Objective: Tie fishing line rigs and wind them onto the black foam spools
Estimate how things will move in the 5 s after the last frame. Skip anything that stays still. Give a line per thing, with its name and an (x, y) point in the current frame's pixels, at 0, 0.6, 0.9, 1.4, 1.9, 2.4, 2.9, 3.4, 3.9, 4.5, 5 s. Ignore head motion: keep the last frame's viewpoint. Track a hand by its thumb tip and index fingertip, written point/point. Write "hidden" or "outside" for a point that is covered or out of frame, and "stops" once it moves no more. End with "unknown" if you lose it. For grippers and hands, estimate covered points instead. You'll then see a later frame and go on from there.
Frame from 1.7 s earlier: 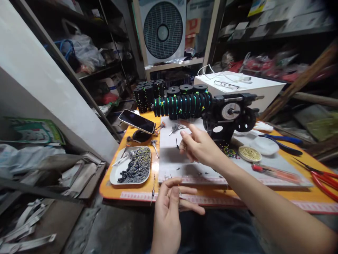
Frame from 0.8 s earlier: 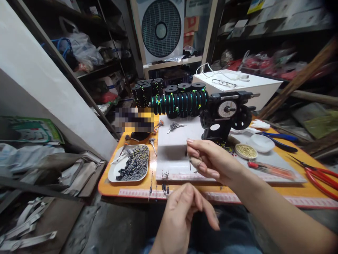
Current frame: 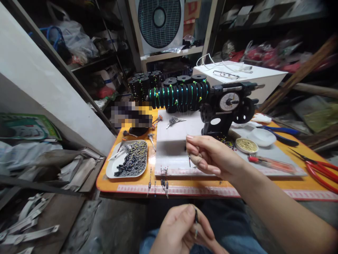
fishing line rig with black sinker and beads: (196, 215) (198, 217) (187, 164) (185, 163) (186, 185) (186, 196) (186, 199) (186, 200) (185, 202) (186, 152) (188, 179)
left hand: (187, 204)/(205, 234) (192, 206)/(217, 234) (179, 165)/(188, 154) (184, 154)/(189, 162) (184, 182)/(194, 196) (180, 193)/(191, 206) (179, 201)/(189, 212) (178, 205)/(189, 217) (182, 200)/(187, 214) (186, 149)/(190, 151) (189, 178)/(195, 191)
right hand: (186, 137)/(195, 153) (186, 137)/(192, 154) (184, 139)/(172, 148) (184, 133)/(180, 150) (183, 128)/(195, 143) (182, 130)/(192, 147) (181, 131)/(191, 147) (182, 131)/(191, 147) (182, 130)/(190, 147) (184, 131)/(174, 143) (184, 127)/(191, 144)

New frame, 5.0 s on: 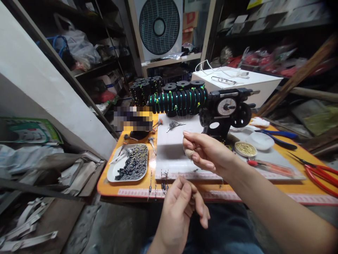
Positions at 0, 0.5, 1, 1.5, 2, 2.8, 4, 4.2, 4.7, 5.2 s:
fishing line rig with black sinker and beads: (187, 182) (188, 188) (187, 180) (184, 187) (176, 195) (176, 195) hidden hidden hidden hidden
fishing line rig with black sinker and beads: hidden hidden hidden hidden (210, 164) (194, 183) (181, 219) (180, 225) (191, 217) (201, 217)
left hand: (189, 181)/(195, 194) (187, 183)/(189, 195) (186, 178)/(186, 187) (182, 184)/(185, 195) (181, 200)/(171, 175) (189, 188)/(204, 213) (174, 221)/(170, 192) (173, 224)/(171, 193) (188, 225)/(171, 194) (182, 186)/(183, 173)
right hand: (183, 132)/(190, 148) (184, 131)/(191, 147) (184, 133)/(192, 149) (181, 135)/(177, 147) (181, 129)/(183, 140) (189, 147)/(198, 164) (186, 217)/(180, 213) (178, 232)/(177, 230) (191, 220)/(190, 229) (202, 221)/(201, 228)

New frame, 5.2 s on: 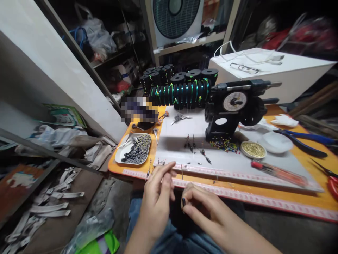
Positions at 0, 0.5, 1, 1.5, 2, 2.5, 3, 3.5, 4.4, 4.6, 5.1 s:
fishing line rig with black sinker and beads: (183, 202) (180, 171) (182, 171) (181, 181) (180, 188) (180, 191) (181, 193) (181, 194) (184, 163) (182, 171) (184, 182)
left hand: (170, 174)/(175, 164) (178, 166)/(190, 175) (181, 172)/(188, 188) (181, 180)/(191, 194) (179, 186)/(189, 205) (179, 189)/(188, 209) (179, 192)/(190, 209) (179, 192)/(190, 210) (186, 163)/(188, 170) (184, 169)/(187, 180) (184, 177)/(192, 187)
right hand: (184, 205)/(183, 210) (193, 147)/(182, 146) (182, 141)/(194, 159) (181, 141)/(195, 158) (181, 142)/(194, 159) (183, 141)/(195, 158) (184, 141)/(196, 158) (184, 140)/(196, 159) (182, 136)/(186, 151) (185, 133)/(192, 149) (181, 135)/(188, 150)

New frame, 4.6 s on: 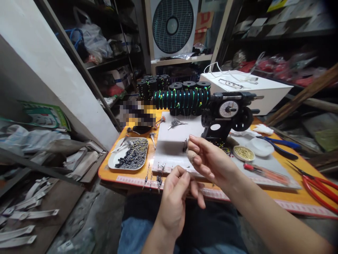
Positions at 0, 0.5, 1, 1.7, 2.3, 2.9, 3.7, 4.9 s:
fishing line rig with black sinker and beads: (189, 173) (191, 185) (191, 186) (182, 182) stops
fishing line rig with black sinker and beads: hidden hidden hidden (193, 148) (197, 175) (197, 211) (192, 163) (191, 194)
left hand: (189, 171)/(193, 182) (189, 180)/(197, 189) (189, 181)/(192, 189) (170, 183)/(170, 165) (197, 181)/(206, 202) (193, 196)/(206, 219) (193, 160)/(204, 162) (185, 195)/(201, 218)
right hand: (189, 135)/(197, 151) (187, 136)/(193, 151) (187, 138)/(179, 147) (192, 135)/(193, 151) (198, 142)/(206, 161) (196, 145)/(204, 163) (196, 146)/(183, 153) (192, 142)/(202, 158)

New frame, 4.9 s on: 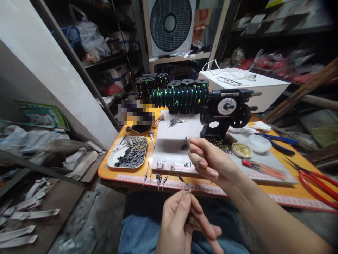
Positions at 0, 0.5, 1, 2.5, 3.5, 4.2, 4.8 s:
fishing line rig with black sinker and beads: (190, 190) (192, 195) (193, 199) (196, 175) (197, 196) (178, 188) hidden
fishing line rig with black sinker and beads: hidden hidden hidden hidden hidden (204, 158) (198, 166)
left hand: (184, 191)/(200, 213) (185, 196)/(202, 219) (187, 199)/(202, 221) (197, 170)/(196, 183) (193, 184)/(199, 201) (178, 191)/(178, 171) (199, 170)/(211, 188)
right hand: (190, 139)/(200, 155) (192, 139)/(203, 154) (194, 138)/(204, 154) (193, 135)/(203, 151) (191, 136)/(197, 153) (184, 125)/(187, 135) (197, 138)/(204, 155)

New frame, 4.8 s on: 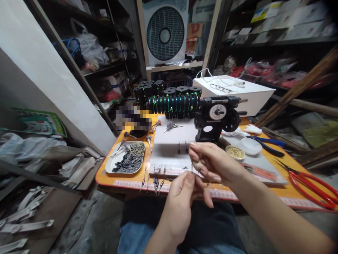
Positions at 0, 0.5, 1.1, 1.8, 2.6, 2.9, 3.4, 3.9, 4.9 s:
fishing line rig with black sinker and beads: (192, 169) (193, 194) (194, 203) (190, 162) (191, 188) (191, 193) (191, 197) (187, 166) (191, 181)
left hand: (193, 173)/(204, 190) (189, 192)/(206, 209) (197, 193)/(211, 188) (191, 161)/(198, 174) (186, 188)/(202, 203) (185, 192)/(202, 209) (187, 197)/(204, 215) (188, 183)/(183, 168) (191, 179)/(201, 195)
right hand: (190, 142)/(196, 159) (190, 143)/(196, 158) (192, 144)/(187, 155) (193, 138)/(196, 154) (189, 138)/(199, 153) (190, 139)/(200, 154) (191, 138)/(201, 153) (188, 145)/(180, 153) (189, 136)/(197, 150)

